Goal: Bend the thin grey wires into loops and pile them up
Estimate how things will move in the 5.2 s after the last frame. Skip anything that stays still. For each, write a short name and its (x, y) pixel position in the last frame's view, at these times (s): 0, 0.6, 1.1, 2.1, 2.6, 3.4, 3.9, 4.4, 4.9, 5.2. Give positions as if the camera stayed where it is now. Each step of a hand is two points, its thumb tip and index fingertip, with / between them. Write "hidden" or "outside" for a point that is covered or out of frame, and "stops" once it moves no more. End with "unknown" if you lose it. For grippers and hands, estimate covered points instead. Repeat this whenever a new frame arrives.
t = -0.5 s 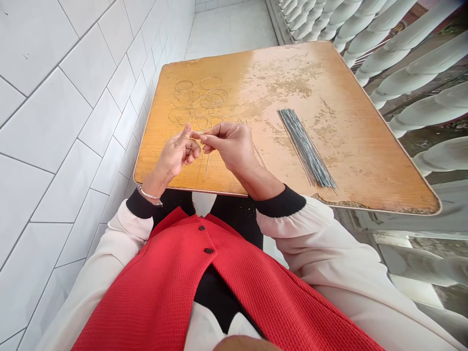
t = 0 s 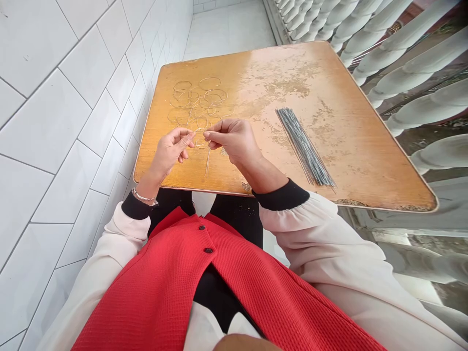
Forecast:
thin grey wire: (199, 131) (197, 131) (181, 159) (192, 155) stops
thin grey wire: hidden (247, 132) (247, 132) (257, 152) (247, 139) (199, 140) (196, 141) (199, 136) (204, 126) (204, 122)
left hand: (196, 127)/(193, 139) (194, 131)/(189, 142) (174, 147)/(171, 152) (180, 142)/(179, 144) (180, 144)/(179, 146) (187, 116)/(192, 121) (177, 126)/(182, 113) (195, 125)/(181, 132) (196, 110)/(188, 124) (190, 110)/(187, 118)
right hand: (196, 133)/(208, 136) (199, 137)/(202, 143) (261, 132)/(257, 135) (267, 152)/(264, 153) (270, 149)/(270, 153) (209, 159)/(210, 157) (201, 147)/(200, 149) (200, 139)/(202, 144) (195, 129)/(198, 137) (198, 128)/(201, 137)

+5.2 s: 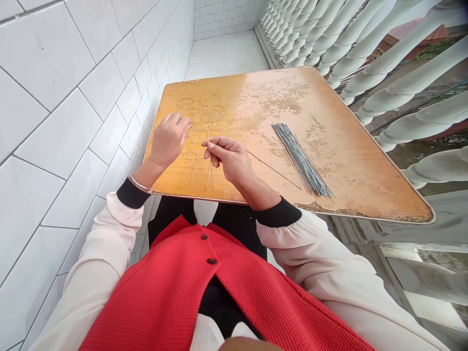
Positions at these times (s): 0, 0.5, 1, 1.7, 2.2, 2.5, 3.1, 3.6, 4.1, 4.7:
left hand: (193, 124)/(190, 130) (189, 122)/(190, 130) (193, 119)/(196, 123) (191, 130)/(193, 130) (200, 114)/(194, 134) (200, 118)/(193, 137) (194, 123)/(192, 141) (195, 123)/(193, 142) (197, 126)/(195, 146) (199, 129)/(197, 144)
right hand: (201, 140)/(203, 148) (202, 140)/(203, 146) (203, 138)/(203, 143) (205, 143)/(204, 147) (205, 137)/(206, 146) (206, 136)/(207, 146) (205, 134)/(207, 143) (206, 133)/(208, 142) (209, 131)/(211, 141) (206, 135)/(208, 141)

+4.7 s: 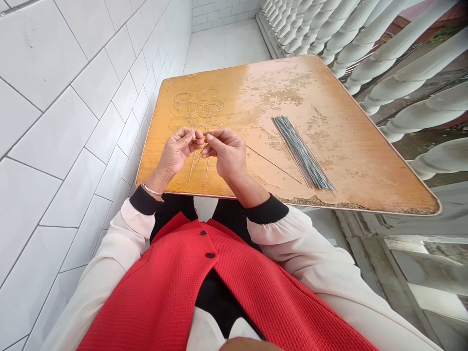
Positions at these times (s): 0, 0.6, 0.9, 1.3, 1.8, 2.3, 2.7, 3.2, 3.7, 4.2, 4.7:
left hand: (196, 125)/(195, 140) (192, 127)/(193, 142) (193, 128)/(193, 143) (194, 135)/(196, 143) (196, 132)/(198, 142) (196, 138)/(199, 130) (197, 133)/(199, 129) (202, 142)/(202, 128) (200, 132)/(195, 141) (201, 133)/(199, 140) (198, 136)/(199, 143)

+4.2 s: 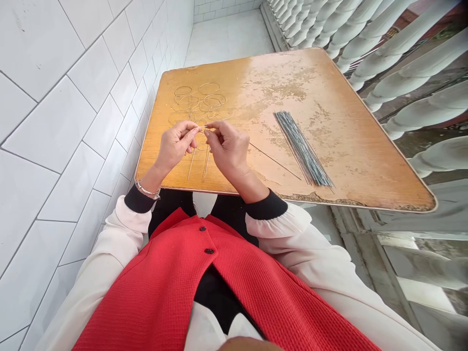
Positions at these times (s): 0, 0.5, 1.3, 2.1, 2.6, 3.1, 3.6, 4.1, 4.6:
thin grey wire: (203, 128) (203, 130) (202, 129) (204, 122) (204, 130) (193, 140) (197, 140) (194, 148) (194, 143)
left hand: (201, 128)/(199, 135) (199, 131)/(199, 137) (198, 127)/(200, 133) (191, 122)/(193, 117) (200, 126)/(199, 134) (184, 147)/(188, 149) (194, 141)/(195, 141) (181, 147)/(187, 151) (181, 142)/(185, 144)
right hand: (205, 128)/(204, 132) (209, 131)/(207, 139) (203, 126)/(205, 138) (210, 125)/(209, 127) (207, 130)/(206, 132) (201, 148)/(197, 146) (196, 143)/(192, 145) (202, 148)/(197, 153) (204, 143)/(197, 147)

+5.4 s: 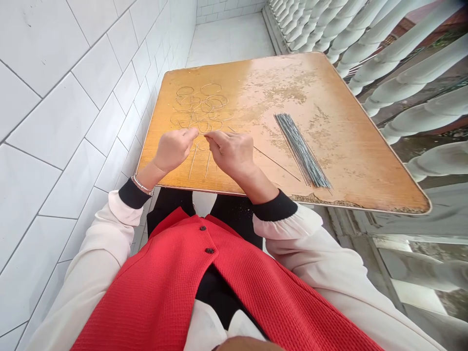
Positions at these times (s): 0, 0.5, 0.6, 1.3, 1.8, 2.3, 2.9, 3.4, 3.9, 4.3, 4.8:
left hand: (192, 136)/(196, 138) (195, 134)/(197, 141) (197, 133)/(198, 139) (195, 135)/(198, 140) (195, 134)/(198, 136) (202, 134)/(201, 142) (201, 136)/(201, 138) (203, 137)/(204, 139) (203, 134)/(203, 137) (201, 131)/(201, 135) (202, 136)/(202, 136)

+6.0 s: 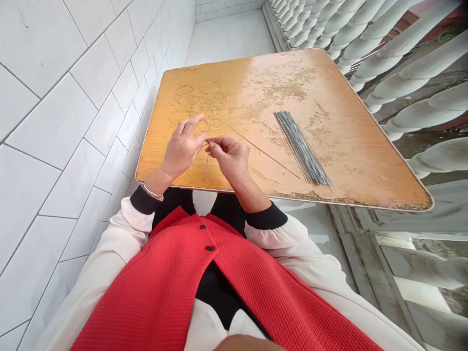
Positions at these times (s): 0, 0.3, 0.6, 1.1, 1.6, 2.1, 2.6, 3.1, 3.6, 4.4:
thin grey wire: (207, 140) (207, 140) (207, 141) (207, 143) (207, 142) (208, 141) (208, 142) (208, 143) (208, 143) (209, 161)
left hand: (206, 141)/(203, 145) (205, 139)/(203, 140) (206, 139)/(209, 140) (206, 142)/(205, 143) (207, 141)/(203, 146) (203, 141)/(203, 135) (206, 141)/(202, 147) (207, 141)/(201, 149) (202, 142)/(196, 137) (206, 158)/(205, 163)
right hand: (209, 144)/(204, 144) (208, 142)/(206, 143) (205, 141)/(208, 143) (204, 145)/(209, 141) (204, 146)/(210, 143) (206, 143)/(211, 140) (204, 145)/(209, 142) (204, 149)/(208, 145) (210, 145)/(211, 141) (209, 161)/(210, 164)

